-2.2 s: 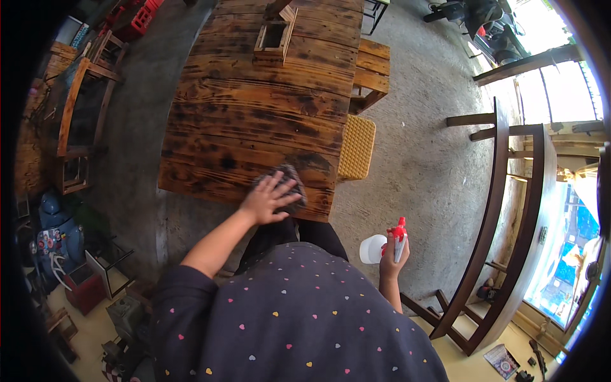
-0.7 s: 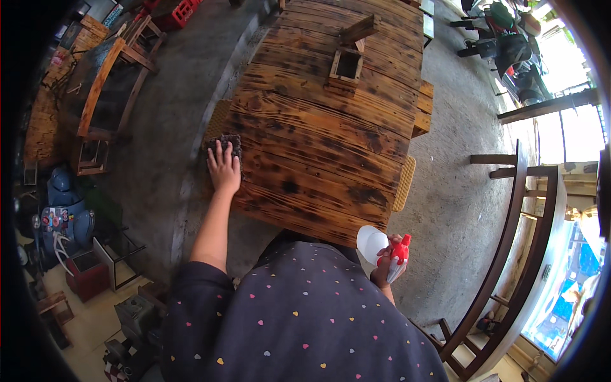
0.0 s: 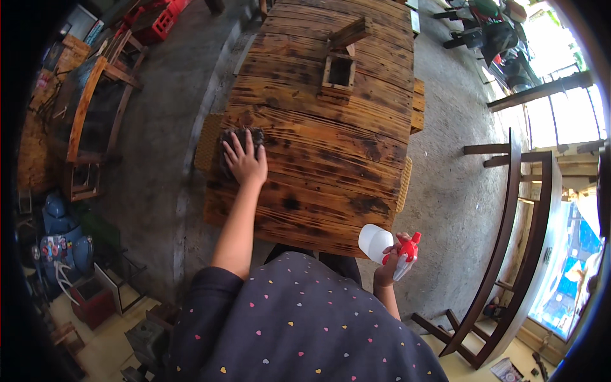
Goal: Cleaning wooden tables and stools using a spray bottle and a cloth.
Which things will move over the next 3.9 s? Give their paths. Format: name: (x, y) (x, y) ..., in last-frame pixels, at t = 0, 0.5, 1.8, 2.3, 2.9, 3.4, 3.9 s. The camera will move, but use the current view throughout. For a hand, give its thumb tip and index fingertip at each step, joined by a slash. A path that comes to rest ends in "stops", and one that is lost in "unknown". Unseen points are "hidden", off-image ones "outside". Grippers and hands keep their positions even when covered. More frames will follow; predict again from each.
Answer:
dark patterned cleaning cloth: (242, 149) (346, 172) (264, 121) (254, 126) (374, 148) (367, 135) (251, 175)
white spray bottle with red nozzle: (389, 248) (387, 250) (387, 248) (388, 246) (386, 247) (386, 246) (370, 218)
left hand: (261, 147)/(249, 130) (357, 195)/(363, 171) (285, 120)/(275, 100) (268, 136)/(269, 116) (392, 165)/(396, 144) (380, 152)/(386, 132) (269, 185)/(264, 163)
right hand: (396, 246)/(402, 237) (393, 249)/(399, 240) (395, 245)/(401, 237) (393, 245)/(401, 236) (394, 246)/(398, 237) (389, 246)/(397, 237) (363, 216)/(369, 202)

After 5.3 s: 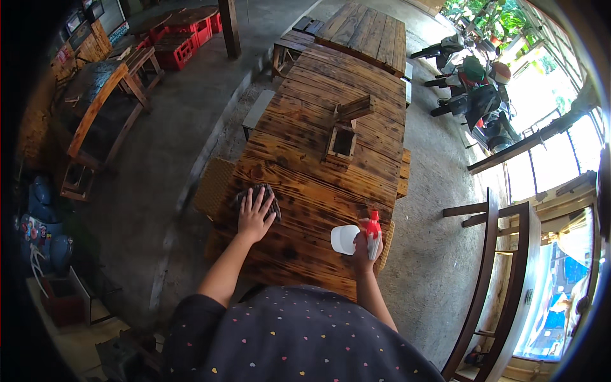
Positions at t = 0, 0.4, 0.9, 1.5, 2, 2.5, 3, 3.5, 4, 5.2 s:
dark patterned cleaning cloth: (257, 202) (289, 167) (303, 129) (291, 133) (288, 166) (279, 160) (300, 200) (312, 215) (366, 182) (361, 167)
white spray bottle with red nozzle: (357, 237) (356, 243) (354, 250) (352, 248) (353, 242) (352, 238) (352, 233) (377, 250) (368, 267) (385, 273)
left hand: (273, 214)/(273, 194) (302, 179)/(305, 161) (319, 139)/(320, 125) (305, 145)/(306, 130) (301, 176)/(304, 159) (293, 164)/(288, 148) (310, 216)/(317, 199) (321, 234)/(330, 218) (374, 196)/(381, 181) (369, 179)/(373, 165)
right hand: (361, 235)/(362, 223) (359, 242)/(360, 230) (358, 250)/(359, 242) (357, 253)/(359, 243) (356, 246)/(360, 231) (355, 241)/(360, 225) (356, 235)/(362, 220) (385, 237)/(386, 233) (374, 265)/(375, 257) (389, 276)/(390, 264)

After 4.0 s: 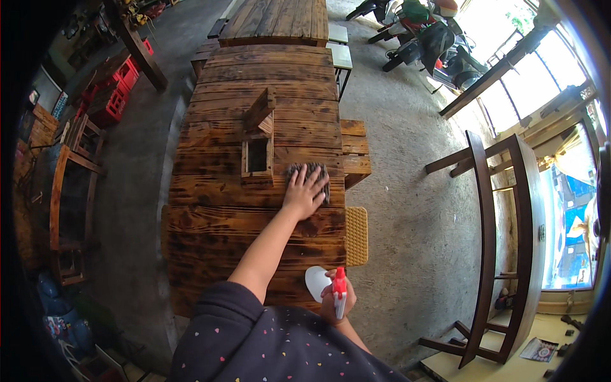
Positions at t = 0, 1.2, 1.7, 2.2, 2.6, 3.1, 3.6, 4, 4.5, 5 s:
dark patterned cleaning cloth: (308, 182) (298, 168) (324, 138) (294, 129) (290, 137) (296, 163) (265, 238) (215, 253) (281, 286) (302, 255)
white spray bottle with red nozzle: (327, 287) (350, 289) (350, 288) (352, 285) (350, 286) (344, 290) (339, 289) (338, 286) (383, 328) (439, 341)
left hand: (323, 195)/(327, 175) (312, 177)/(311, 159) (335, 146)/(336, 130) (314, 131)/(306, 117) (309, 145)/(304, 129) (316, 172)/(314, 154) (280, 250)/(279, 229) (234, 264)/(226, 246) (298, 300)/(300, 282) (317, 265)/(312, 246)
right hand: (334, 284)/(332, 275) (357, 289)/(354, 276) (356, 290)/(354, 275) (358, 290)/(358, 272) (358, 290)/(357, 275) (352, 291)/(351, 279) (344, 291)/(343, 276) (345, 285)/(343, 271) (389, 330)/(388, 316) (443, 337)/(447, 325)

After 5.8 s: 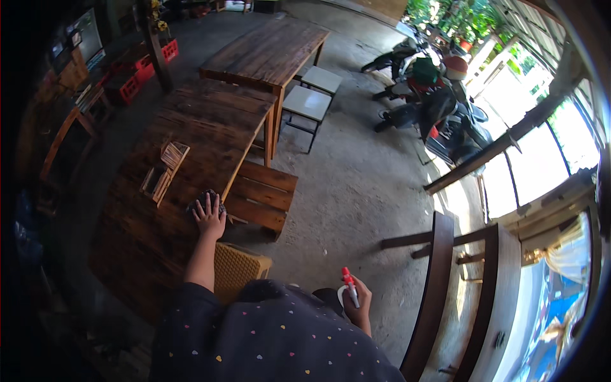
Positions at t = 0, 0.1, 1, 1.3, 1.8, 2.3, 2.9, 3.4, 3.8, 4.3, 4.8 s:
dark patterned cleaning cloth: (202, 210) (207, 202) (210, 216) (221, 193) (240, 159) (263, 125) (260, 126) (260, 127) (260, 127) (250, 139) (227, 173)
white spray bottle with red nozzle: (347, 289) (359, 276) (304, 114) (293, 100) (270, 75) (244, 70) (227, 86) (242, 97) (244, 64) (264, 70) (268, 74)
right hand: (345, 292)/(346, 278) (360, 273)/(359, 260) (303, 116)/(300, 114) (283, 100)/(283, 100) (258, 72)/(257, 74) (232, 70)/(230, 72) (217, 89)/(214, 92) (244, 96)/(238, 101) (233, 66)/(232, 66) (260, 74)/(256, 75) (267, 76)/(267, 77)

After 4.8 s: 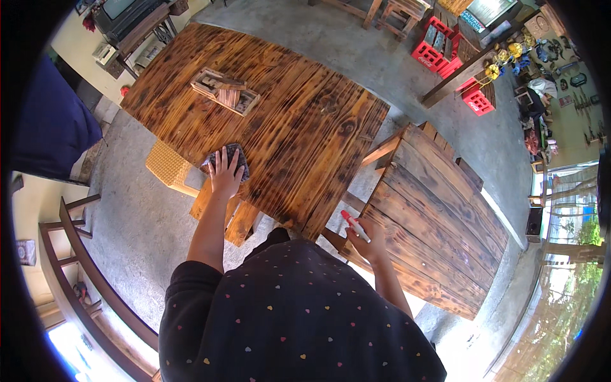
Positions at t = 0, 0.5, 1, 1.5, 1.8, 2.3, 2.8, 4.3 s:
dark patterned cleaning cloth: (226, 163) (323, 179) (320, 205) (370, 115) (363, 119) (348, 119) (308, 183) (260, 157)
white spray bottle with red nozzle: (356, 232) (386, 236) (391, 246) (391, 246) (390, 248) (390, 251) (392, 248) (392, 256)
left hand: (242, 169)/(237, 150) (330, 202)/(340, 183) (324, 228)/(340, 217) (382, 131)/(387, 118) (374, 132)/(379, 117) (361, 131)/(365, 116) (316, 201)/(327, 184) (274, 169)/(275, 151)
right hand: (348, 230)/(352, 231) (399, 225)/(398, 222) (402, 245)/(403, 240) (396, 255)/(402, 248) (394, 255)/(397, 248) (393, 260)/(402, 251) (396, 254)/(404, 247) (396, 263)/(398, 260)

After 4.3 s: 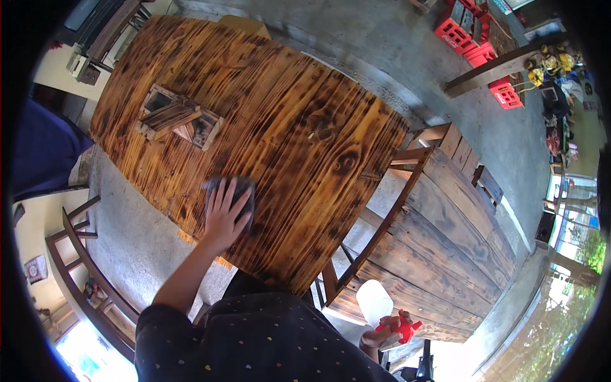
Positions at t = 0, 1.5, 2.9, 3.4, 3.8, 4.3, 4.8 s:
dark patterned cleaning cloth: (230, 201) (238, 82) (169, 159) (166, 159) (189, 193) (276, 241) (227, 208)
white spray bottle with red nozzle: (385, 311) (387, 309) (398, 302) (396, 302) (396, 299) (392, 302) (390, 300)
left hand: (248, 213)/(248, 189) (258, 68)/(242, 57) (189, 160)/(181, 141) (185, 154)/(174, 138) (210, 203)/(205, 180) (292, 269)/(304, 249) (247, 218)/(243, 195)
right hand: (386, 322)/(390, 316) (403, 305)/(415, 295) (412, 309)/(416, 300) (411, 308)/(417, 302) (407, 305)/(418, 300) stops

